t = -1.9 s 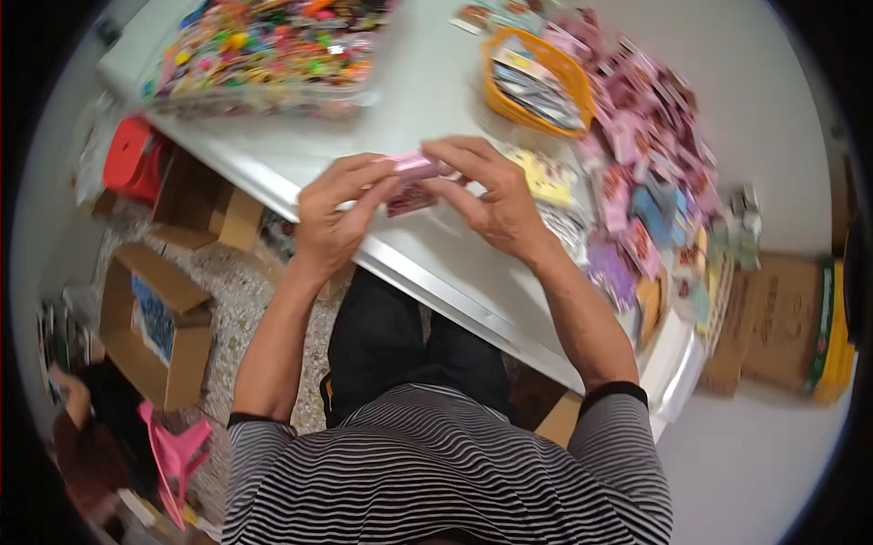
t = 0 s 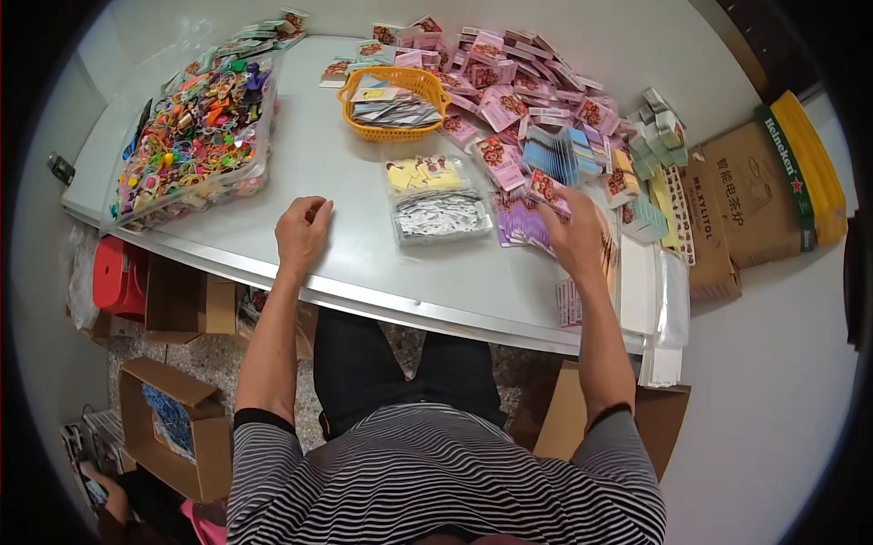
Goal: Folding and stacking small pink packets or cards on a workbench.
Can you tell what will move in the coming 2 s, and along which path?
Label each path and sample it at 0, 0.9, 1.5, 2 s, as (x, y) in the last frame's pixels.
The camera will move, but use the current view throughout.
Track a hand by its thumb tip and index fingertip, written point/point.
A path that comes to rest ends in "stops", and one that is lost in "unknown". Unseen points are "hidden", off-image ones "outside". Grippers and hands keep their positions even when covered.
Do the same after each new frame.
small pink printed box: (499, 161) (480, 137) (321, 214) (327, 214)
left hand: (328, 202)/(323, 201) (331, 201)/(306, 178) (325, 214)/(319, 207) (327, 213)/(321, 206)
right hand: (549, 209)/(562, 192) (505, 144)/(501, 130) (385, 105)/(388, 91) (385, 94)/(388, 95)

